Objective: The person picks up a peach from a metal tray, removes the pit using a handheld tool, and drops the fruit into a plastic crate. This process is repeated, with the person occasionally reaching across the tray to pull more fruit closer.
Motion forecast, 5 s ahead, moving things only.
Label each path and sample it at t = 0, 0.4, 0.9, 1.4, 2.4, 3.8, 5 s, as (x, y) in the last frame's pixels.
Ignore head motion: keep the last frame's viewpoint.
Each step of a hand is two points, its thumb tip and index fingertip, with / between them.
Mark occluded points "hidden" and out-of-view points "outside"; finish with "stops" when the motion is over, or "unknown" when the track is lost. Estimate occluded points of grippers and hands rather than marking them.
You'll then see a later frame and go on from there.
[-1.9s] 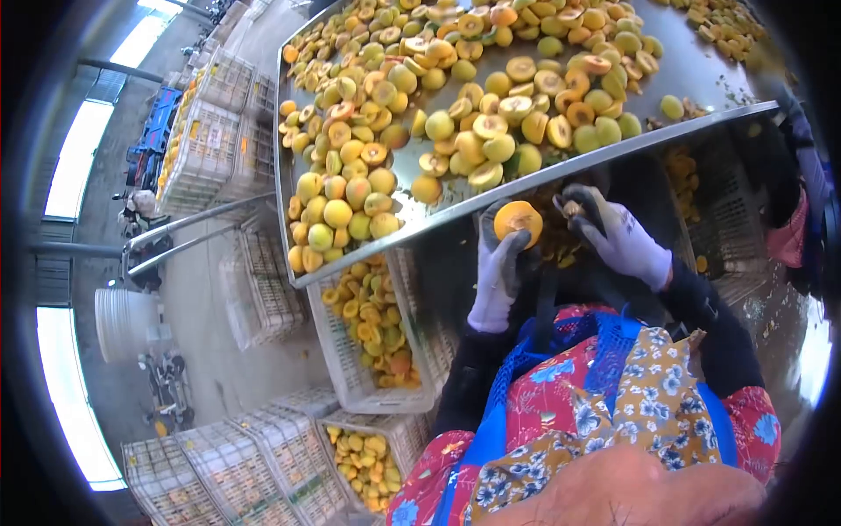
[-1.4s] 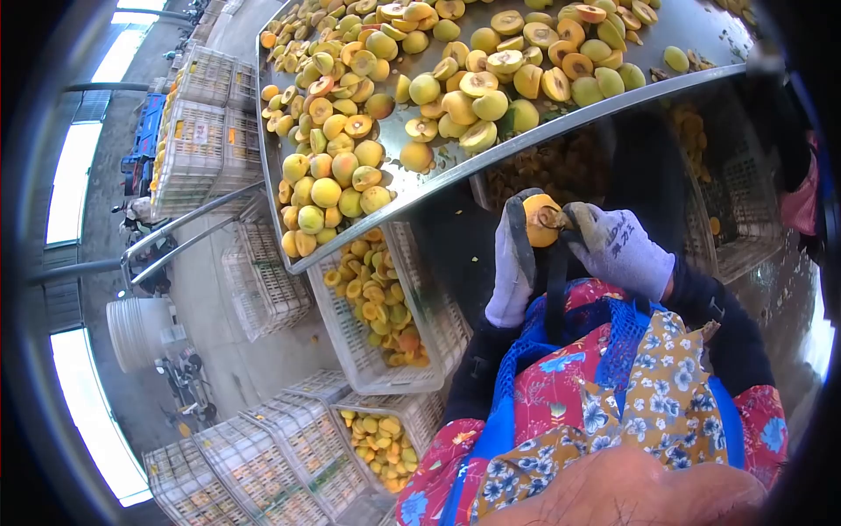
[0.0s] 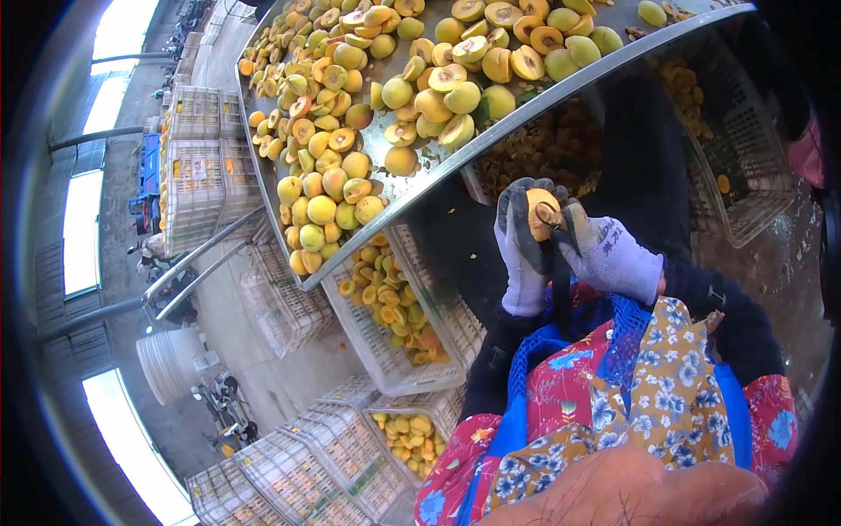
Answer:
metal loop pitting tool: (555, 221) (561, 231) (555, 232) (545, 238) (544, 183) (554, 215) (577, 253)
pale yellow peach half: (456, 130) (456, 130) (456, 130) (456, 130) (489, 170) (532, 202) (565, 237)
left hand: (514, 196)/(532, 182) (525, 202)/(537, 185) (523, 191)/(547, 180) (507, 197)/(533, 183) (480, 157)/(470, 137) (513, 199)/(518, 182) (549, 226)/(565, 212)
right hand: (559, 248)/(570, 220) (557, 246)/(563, 240) (566, 219)/(564, 251) (558, 231)/(559, 260) (562, 210)/(558, 186) (555, 234)/(562, 224) (579, 247)/(584, 277)

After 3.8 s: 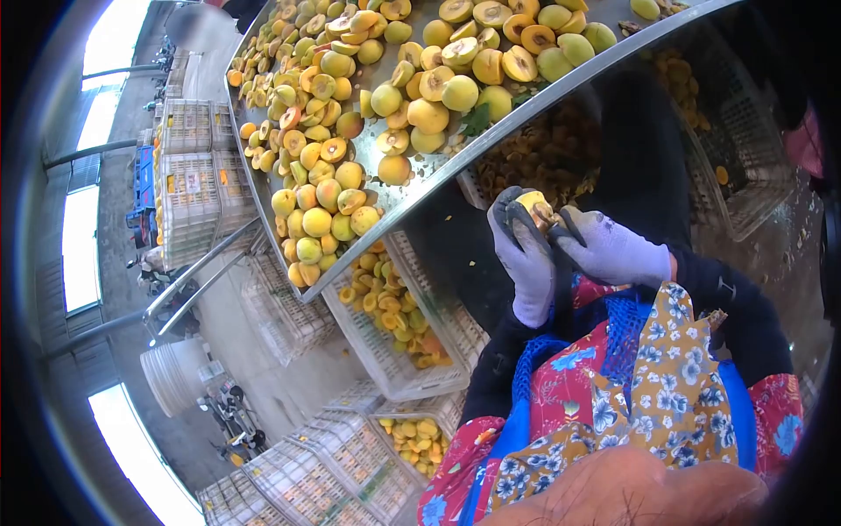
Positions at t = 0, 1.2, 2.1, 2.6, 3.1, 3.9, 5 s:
metal loop pitting tool: (555, 221) (579, 259) (562, 211) (553, 216) (564, 235) (551, 235) (556, 224)
pale yellow peach half: (532, 209) (569, 244) hidden hidden hidden hidden hidden
golden peach half: (394, 170) (394, 170) (392, 167) (521, 212) (546, 218) (512, 230) hidden
small yellow-orange peach half: (393, 142) (393, 142) (393, 142) (393, 142) (393, 142) (393, 142) (522, 234)
left hand: (514, 208)/(517, 190) (550, 234)/(565, 217) (412, 156)/(382, 167) (473, 196)/(518, 178) (522, 209)/(532, 194) (494, 223)/(501, 208) (517, 211)/(539, 201)
right hand: (556, 240)/(562, 229) (580, 253)/(586, 283) (569, 207)/(567, 233) (567, 246)/(568, 212) (561, 255)/(567, 243) (570, 228)/(574, 268) (563, 250)/(570, 220)

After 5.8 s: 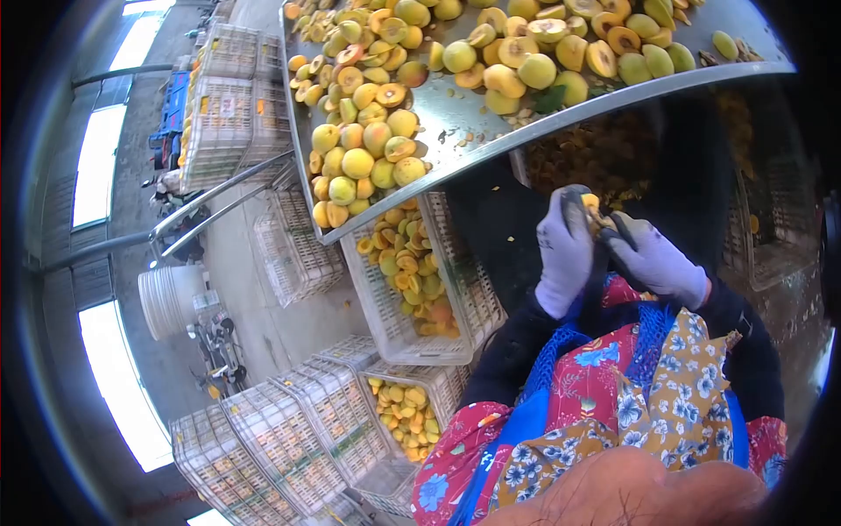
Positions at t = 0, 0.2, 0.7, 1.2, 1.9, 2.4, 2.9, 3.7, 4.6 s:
metal loop pitting tool: (603, 222) (603, 218) (602, 226) (605, 233) (608, 214) (626, 199) (603, 198) (607, 220) (616, 233)
small yellow-orange peach half: (590, 208) (585, 212) (594, 208) (606, 213) (562, 200) hidden hidden hidden hidden
large orange peach half: (505, 82) (505, 82) (505, 82) (505, 82) (505, 82) (509, 76) (576, 182) (598, 206) (609, 213)
left hand: (572, 192)/(581, 192) (553, 189)/(581, 191) (570, 204)/(579, 194) (574, 201)/(592, 199) (534, 184)/(556, 186) (522, 86)/(498, 62) (546, 165)/(574, 161) (578, 192)/(589, 184) (599, 206)/(601, 190)
right hand: (605, 240)/(607, 234) (606, 245)/(617, 220) (602, 247)/(606, 247) (606, 240)/(603, 264) (622, 213)/(612, 246) (635, 197)/(622, 217) (610, 224)/(619, 203) (609, 245)/(621, 224) (624, 227)/(626, 263)

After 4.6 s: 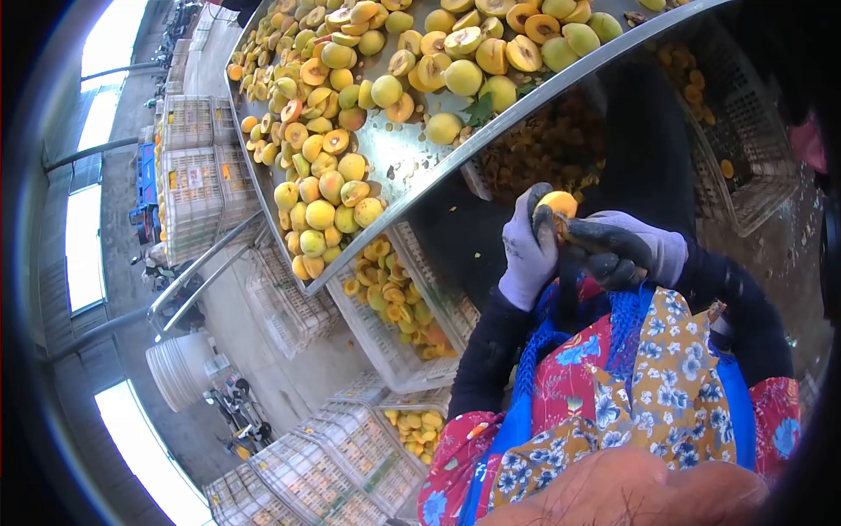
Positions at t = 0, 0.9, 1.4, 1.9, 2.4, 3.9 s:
metal loop pitting tool: (565, 229) (580, 201) (571, 180) (552, 214) (561, 228) hidden
large orange peach half: (556, 209) (378, 281) hidden hidden hidden hidden
yellow peach half: (443, 128) (443, 128) (439, 129) (535, 212) (546, 215) hidden
left hand: (542, 206)/(544, 188) (384, 268)/(359, 277) (416, 117)/(433, 106) (489, 188)/(537, 184) (503, 191)/(549, 196) (626, 292)/(623, 235)
right hand: (572, 220)/(582, 256) (592, 190)/(588, 222) (577, 196)/(578, 198) (563, 241)/(572, 206) (562, 245)/(561, 240) (583, 195)/(573, 214)

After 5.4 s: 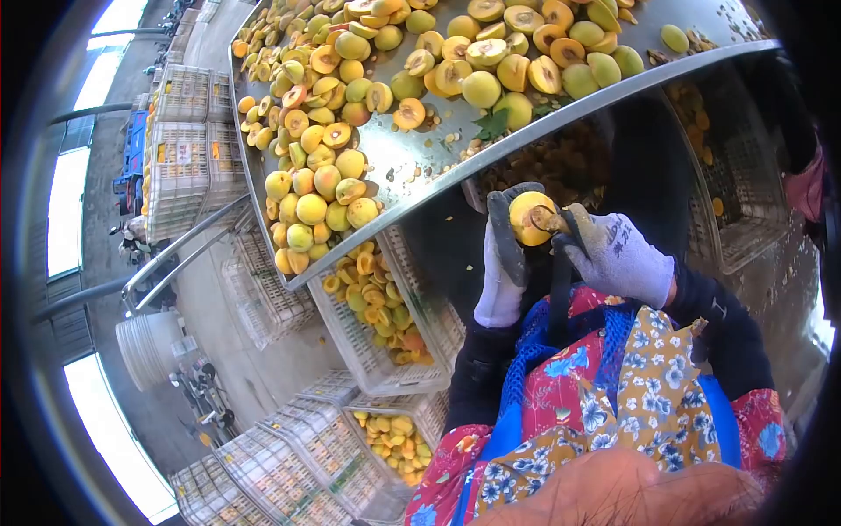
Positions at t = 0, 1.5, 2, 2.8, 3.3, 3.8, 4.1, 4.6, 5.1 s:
metal loop pitting tool: (555, 222) (559, 210) (561, 198) (561, 234) (560, 239) (560, 208) (561, 196) (568, 209) (584, 196)
small orange peach half: (409, 113) (409, 113) (459, 142) (546, 218) (520, 220) hidden hidden hidden hidden
greenish-yellow peach half: (378, 97) (378, 97) (378, 97) (378, 97) (378, 97) (393, 96) (459, 135) (542, 229) (550, 228)
left hand: (489, 196)/(535, 187) (367, 226)/(338, 229) (470, 132)/(455, 120) (523, 204)/(542, 199) (499, 202)/(520, 203) (405, 95)/(369, 96) (434, 135)/(450, 111) (506, 207)/(532, 192) (520, 211)/(542, 196)
right hand: (563, 248)/(570, 222) (575, 198)/(564, 225) (569, 219)/(569, 208) (559, 248)/(564, 257) (578, 229)/(572, 267) (573, 199)/(560, 230) (566, 213)/(567, 210) (568, 241)/(577, 217) (571, 226)/(577, 206)

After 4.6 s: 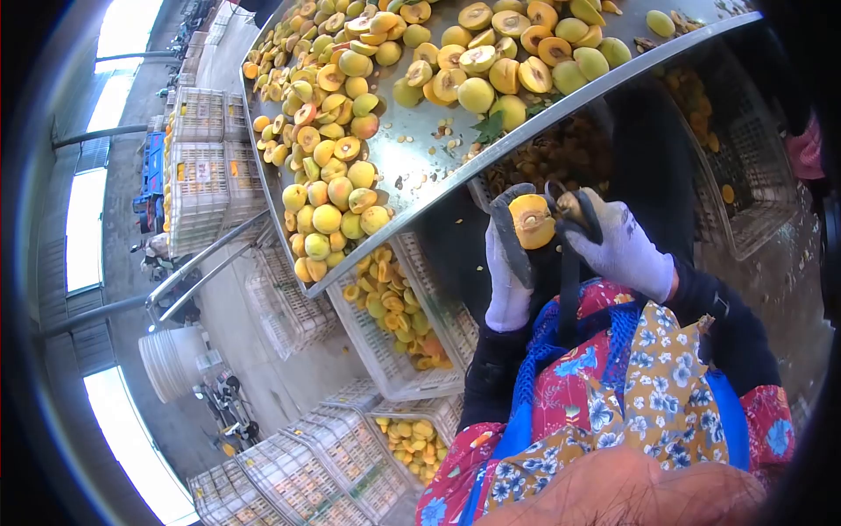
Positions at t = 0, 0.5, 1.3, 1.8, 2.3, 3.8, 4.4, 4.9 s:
metal loop pitting tool: (562, 203) (578, 189) (561, 229) (555, 231) (560, 246) (561, 204) (571, 213) (572, 223)
greenish-yellow peach half: (531, 221) (541, 221) (535, 224) (540, 217) (546, 229) hidden hidden hidden
round yellow-green peach half: (476, 95) (476, 95) (476, 95) (476, 95) (476, 95) (516, 193) (553, 209) (557, 220)
left hand: (500, 205)/(527, 190) (518, 209)/(539, 193) (511, 214)/(533, 198) (522, 212)/(533, 200) (530, 227)/(549, 208) (507, 194)/(501, 161) (528, 188)/(546, 175) (534, 191)/(559, 198)
right hand: (564, 233)/(573, 210) (568, 219)/(573, 199) (564, 247)/(578, 235) (556, 237)/(560, 268) (568, 234)/(576, 264) (575, 227)/(578, 208) (579, 239)/(585, 214) (578, 245)/(589, 229)

